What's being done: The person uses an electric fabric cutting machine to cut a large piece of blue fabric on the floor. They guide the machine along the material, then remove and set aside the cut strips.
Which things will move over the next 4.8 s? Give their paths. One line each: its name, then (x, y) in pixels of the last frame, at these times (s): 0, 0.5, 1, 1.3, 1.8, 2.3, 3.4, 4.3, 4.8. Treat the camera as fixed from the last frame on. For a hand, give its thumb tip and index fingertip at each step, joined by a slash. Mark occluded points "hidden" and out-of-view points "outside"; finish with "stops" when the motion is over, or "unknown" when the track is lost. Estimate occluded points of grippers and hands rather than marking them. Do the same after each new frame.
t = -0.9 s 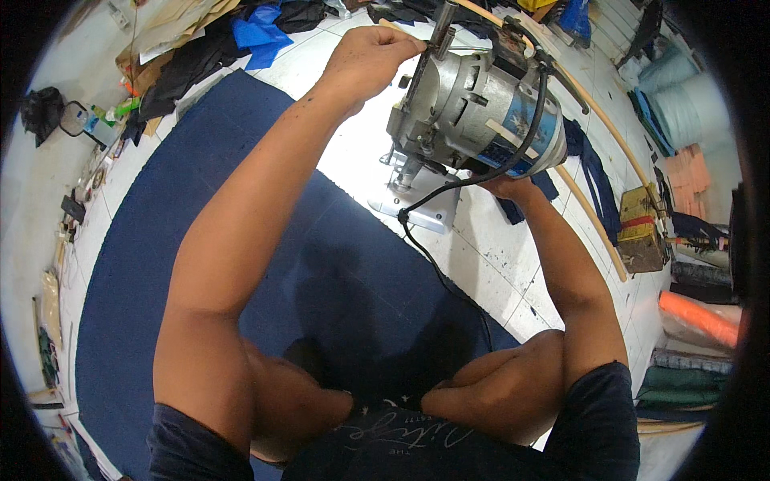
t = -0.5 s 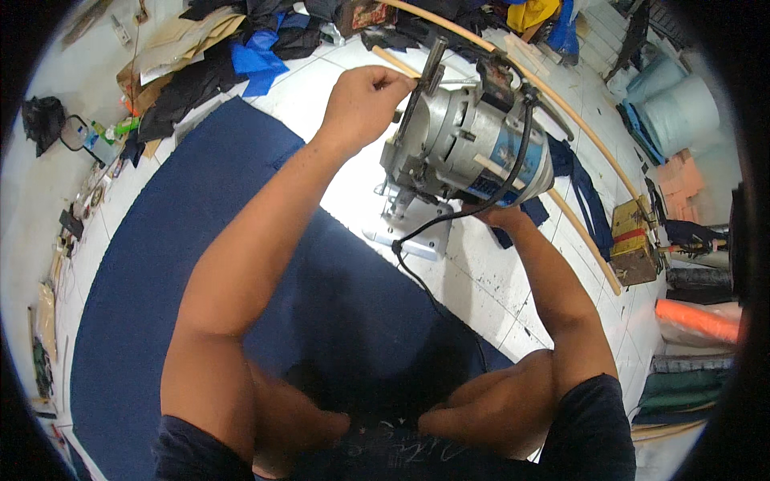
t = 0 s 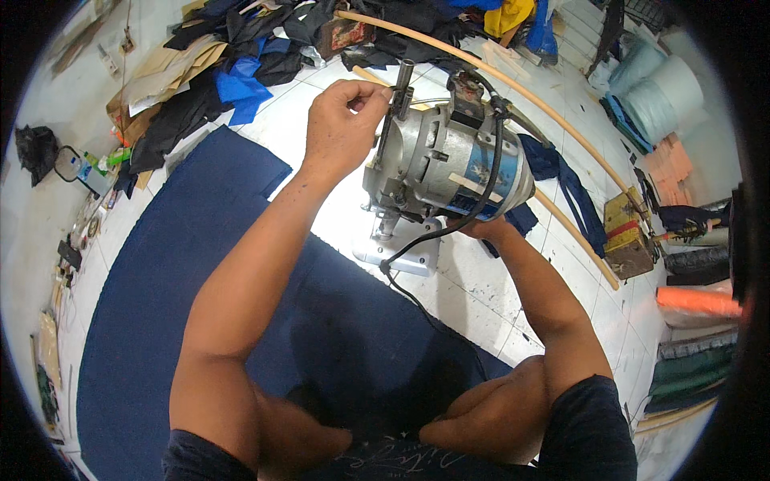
electric fabric cutting machine: (443, 164) (454, 166) (446, 162) (455, 162) (453, 161) (448, 162) (438, 161) (450, 161) (461, 162)
left hand: (385, 94)/(379, 95) (396, 96)/(392, 96) (395, 103)/(395, 93) (396, 101)/(394, 94) (404, 100)/(409, 91) (390, 108)/(396, 93) (379, 104)/(382, 92) (392, 102)/(392, 90) (403, 102)/(400, 90)
right hand: (445, 219)/(440, 201) (451, 221)/(452, 204) (451, 214)/(445, 199) (455, 217)/(451, 203) (471, 211)/(462, 201) (456, 219)/(455, 209) (445, 219)/(443, 193) (449, 218)/(444, 194) (463, 209)/(450, 194)

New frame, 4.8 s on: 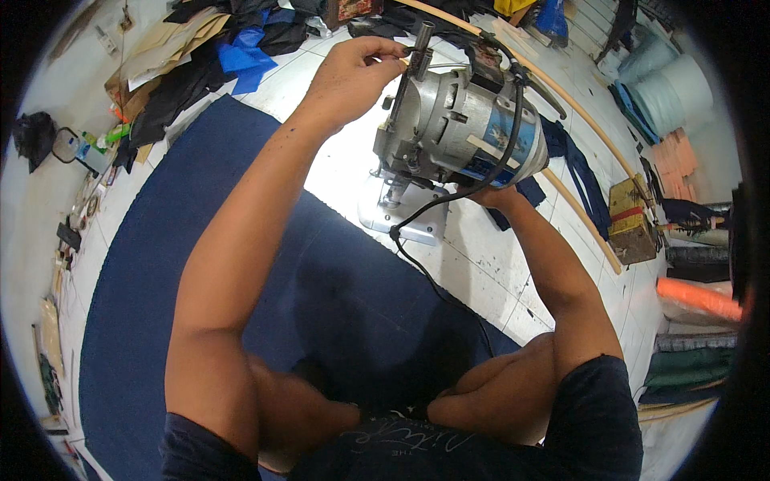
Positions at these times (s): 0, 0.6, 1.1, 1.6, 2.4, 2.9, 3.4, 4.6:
electric fabric cutting machine: (457, 130) (448, 131) (449, 129) (449, 129) (449, 130) (447, 131) (467, 126) (439, 134)
left hand: (403, 66)/(399, 56) (403, 72)/(398, 67) (402, 71)/(399, 67) (399, 87)/(389, 94) (391, 106)/(379, 116) (391, 107)/(376, 118) (404, 103)/(390, 113) (382, 117)/(368, 125)
right hand: (458, 179)/(444, 164) (449, 191)/(446, 169) (451, 189)/(451, 172) (453, 183)/(451, 172) (451, 188)/(449, 175) (450, 189)/(450, 178) (468, 180)/(461, 170) (451, 184)/(447, 172)

